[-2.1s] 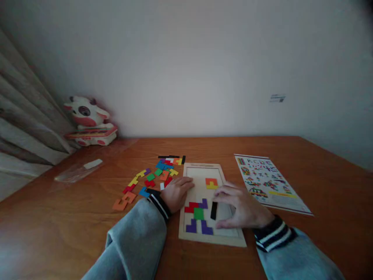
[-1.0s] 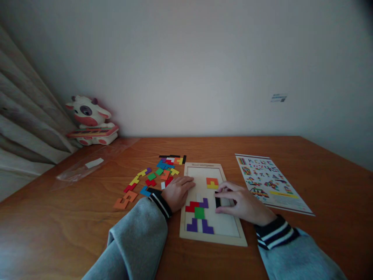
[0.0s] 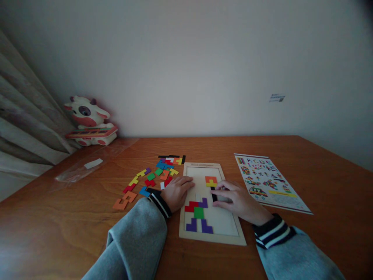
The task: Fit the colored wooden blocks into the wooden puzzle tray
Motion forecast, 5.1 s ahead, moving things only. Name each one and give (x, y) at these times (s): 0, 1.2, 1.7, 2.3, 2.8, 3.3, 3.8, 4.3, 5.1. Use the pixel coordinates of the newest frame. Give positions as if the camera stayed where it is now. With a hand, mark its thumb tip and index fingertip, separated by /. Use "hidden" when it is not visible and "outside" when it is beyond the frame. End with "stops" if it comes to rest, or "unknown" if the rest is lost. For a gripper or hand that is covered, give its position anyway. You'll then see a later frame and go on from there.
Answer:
red zigzag block: (168, 181) hidden hidden hidden hidden (170, 185) (178, 186) (188, 188) (212, 187)
left hand: (186, 189)/(195, 186) (178, 177)/(179, 172) (172, 182)/(175, 180) (174, 181)/(176, 178) (169, 178)/(176, 177) (174, 184)/(176, 179) (170, 179)/(176, 176) (191, 189)/(192, 189) (200, 198)/(205, 194)
right hand: (214, 204)/(209, 193) (215, 197)/(210, 189) (215, 196)/(211, 188) (215, 196)/(210, 189) (215, 195)/(210, 189) (216, 195)/(211, 189) (216, 194)/(211, 189) (213, 196)/(209, 190) (218, 182)/(214, 180)

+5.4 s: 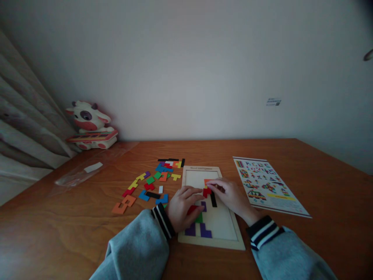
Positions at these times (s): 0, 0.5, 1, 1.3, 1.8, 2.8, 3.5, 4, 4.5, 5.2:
black bar block: (213, 200) (213, 197) (213, 195) stops
right hand: (209, 186)/(206, 186) (213, 199)/(208, 185) (212, 195)/(208, 182) (212, 194)/(209, 182) (212, 198)/(208, 186) (215, 194)/(208, 181) (215, 188)/(207, 178) (215, 195)/(207, 183) (213, 195)/(207, 182) (212, 197)/(204, 190)

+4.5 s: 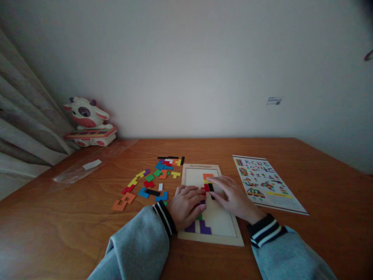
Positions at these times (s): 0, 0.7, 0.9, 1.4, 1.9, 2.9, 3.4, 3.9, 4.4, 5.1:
red zigzag block: (149, 184) (149, 184) (149, 184) (149, 184) (149, 184) (149, 184) hidden hidden hidden (202, 195)
left hand: (204, 208)/(209, 200) (204, 207)/(209, 199) (204, 207)/(208, 199) (204, 207)/(208, 200) (204, 208)/(208, 200) (204, 208)/(209, 201) (162, 182)/(156, 181) (159, 180)/(155, 183) (152, 181)/(157, 179) (201, 200)/(200, 195)
right hand: (213, 192)/(207, 180) (212, 194)/(204, 188) (213, 193)/(206, 185) (214, 192)/(208, 181) (214, 192)/(211, 175) (213, 190)/(211, 178) (218, 187)/(215, 180) (220, 185)/(216, 179) (219, 185)/(215, 179) (207, 198)/(204, 194)

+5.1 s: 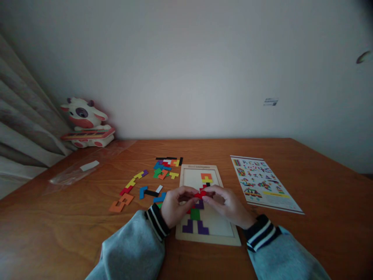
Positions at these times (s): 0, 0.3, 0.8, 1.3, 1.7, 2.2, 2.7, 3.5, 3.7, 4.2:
red zigzag block: (199, 195) (212, 182) (217, 186) (219, 186) (216, 186) (214, 188) stops
left hand: (198, 200)/(198, 195) (196, 197)/(196, 191) (196, 202)/(199, 197) (194, 203)/(200, 195) (194, 203)/(200, 195) (194, 203)/(200, 195) (201, 197)/(205, 192) (203, 199)/(208, 196) stops
right hand: (204, 199)/(201, 195) (216, 188)/(214, 185) (219, 187)/(217, 184) (216, 186)/(219, 187) stops

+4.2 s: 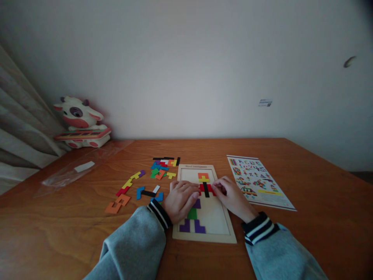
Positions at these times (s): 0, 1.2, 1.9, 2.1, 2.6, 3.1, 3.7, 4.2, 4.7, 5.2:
green square block: hidden hidden (201, 203) (212, 204) (211, 207) (209, 203) stops
left hand: (197, 194)/(203, 194) (151, 176)/(155, 173) (200, 211)/(197, 193) (193, 201)/(196, 197) (187, 197)/(192, 195) (188, 197)/(193, 195) (188, 198)/(193, 196) (188, 198)/(193, 195) (173, 183)/(176, 179) (160, 180)/(153, 172)
right hand: (213, 185)/(213, 188) (215, 185)/(214, 186) (208, 206)/(203, 206) (218, 207)/(214, 207) (214, 213)/(208, 207) (212, 208)/(205, 202) (212, 206)/(205, 201) (213, 204)/(208, 199) (222, 167)/(220, 166) (223, 170)/(221, 169)

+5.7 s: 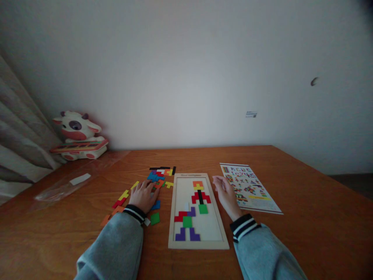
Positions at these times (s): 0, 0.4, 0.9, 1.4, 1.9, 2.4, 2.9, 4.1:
green square block: (150, 186) (150, 186) (150, 186) (150, 186) (157, 188) (163, 190) (163, 190) (161, 200)
green square block: (155, 219) (155, 219) (155, 219) (155, 219) (155, 219) (157, 211) stops
left hand: (158, 189)/(156, 184) (158, 189)/(158, 186) (156, 188)/(157, 184) (156, 188)/(157, 184) (168, 209)/(168, 189) (162, 194)/(164, 187) (160, 193)/(163, 185) (160, 187)/(163, 187)

